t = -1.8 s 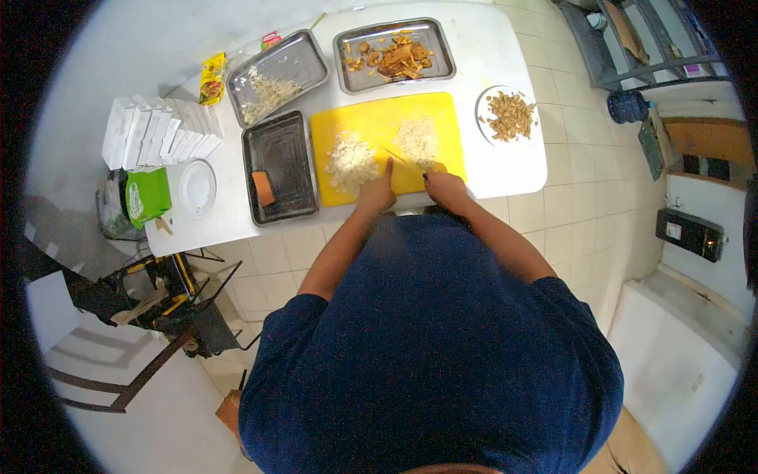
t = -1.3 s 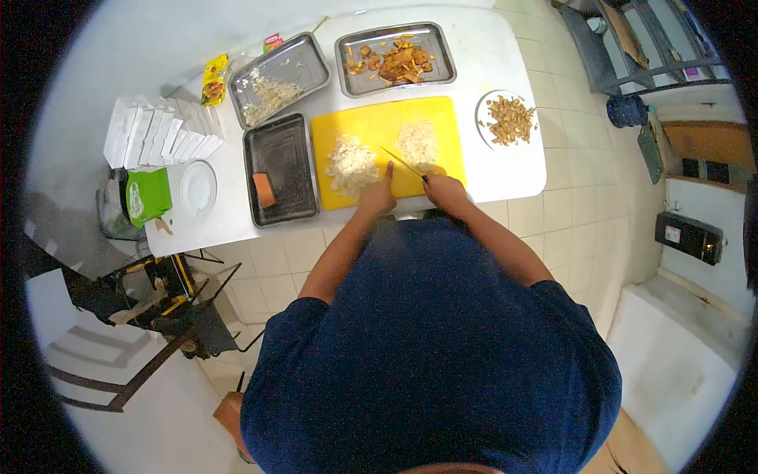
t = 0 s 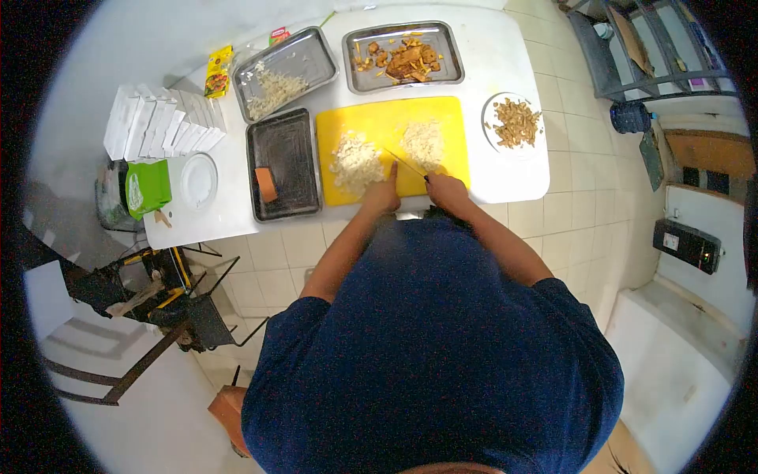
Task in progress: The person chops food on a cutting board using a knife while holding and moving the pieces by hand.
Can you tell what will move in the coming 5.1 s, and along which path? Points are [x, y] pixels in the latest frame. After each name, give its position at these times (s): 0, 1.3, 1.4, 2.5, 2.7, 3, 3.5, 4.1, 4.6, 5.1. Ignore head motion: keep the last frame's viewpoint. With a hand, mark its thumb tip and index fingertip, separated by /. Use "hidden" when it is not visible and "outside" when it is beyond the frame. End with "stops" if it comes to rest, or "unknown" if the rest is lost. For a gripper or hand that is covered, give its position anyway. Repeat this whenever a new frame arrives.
left hand: [390, 198]/[392, 161] [391, 197]/[393, 159] [391, 196]/[393, 159] [390, 202]/[392, 160] [389, 201]/[392, 160] [387, 200]/[393, 162] [389, 198]/[393, 164] [392, 209]/[391, 168] [392, 205]/[393, 171] [405, 186]/[413, 150]

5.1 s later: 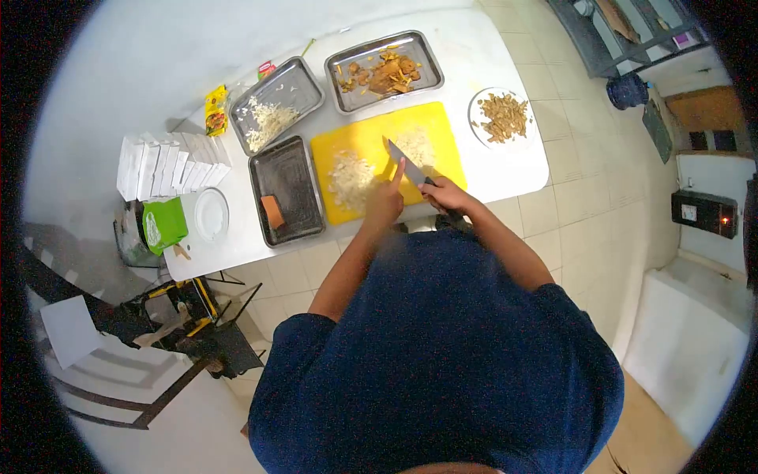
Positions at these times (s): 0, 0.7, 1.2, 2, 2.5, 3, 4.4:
left hand: [398, 196]/[399, 160] [400, 190]/[403, 160] [390, 184]/[385, 152] [387, 197]/[367, 171] [352, 182]/[346, 179] [357, 182]/[351, 179] [389, 180]/[381, 165]
right hand: [419, 187]/[426, 198] [433, 187]/[446, 180] [444, 188]/[456, 178] [432, 201]/[444, 194] [434, 200]/[446, 194] [430, 200]/[443, 193] [436, 194]/[449, 191]

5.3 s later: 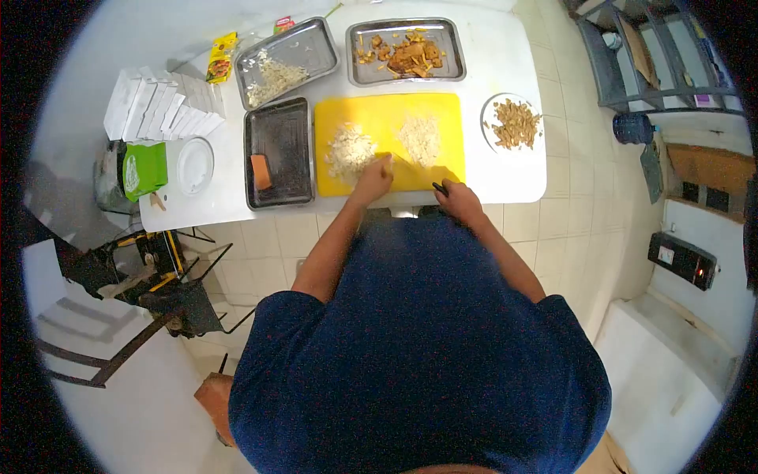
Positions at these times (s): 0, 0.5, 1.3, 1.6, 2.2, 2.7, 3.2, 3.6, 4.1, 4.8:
black-handled kitchen knife: [422, 173] [422, 167] [417, 165] [419, 164] [415, 162] stops
right hand: [436, 194]/[445, 188] [436, 186]/[446, 186] [429, 183]/[437, 185] [431, 183]/[439, 183] [430, 180]/[440, 181] [431, 183]/[440, 183] [432, 182]/[440, 183] [432, 182]/[440, 182] [429, 182]/[436, 181] [423, 183]/[429, 183]

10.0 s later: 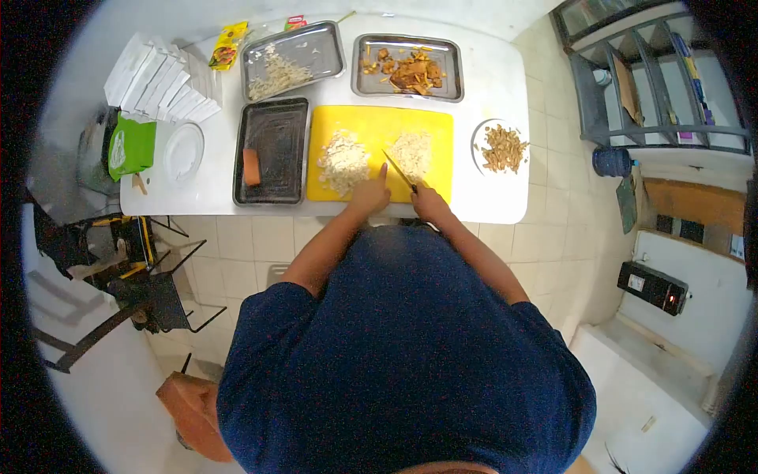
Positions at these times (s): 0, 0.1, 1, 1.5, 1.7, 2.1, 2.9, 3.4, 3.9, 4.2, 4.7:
right hand: [412, 194]/[417, 192] [415, 195]/[421, 193] [425, 185]/[429, 184] [421, 188]/[426, 184] [421, 184]/[425, 182] [416, 188]/[417, 183] [411, 191]/[418, 191] [414, 195]/[421, 193] [410, 188]/[416, 185] [416, 193]/[423, 192] [415, 195]/[421, 193]

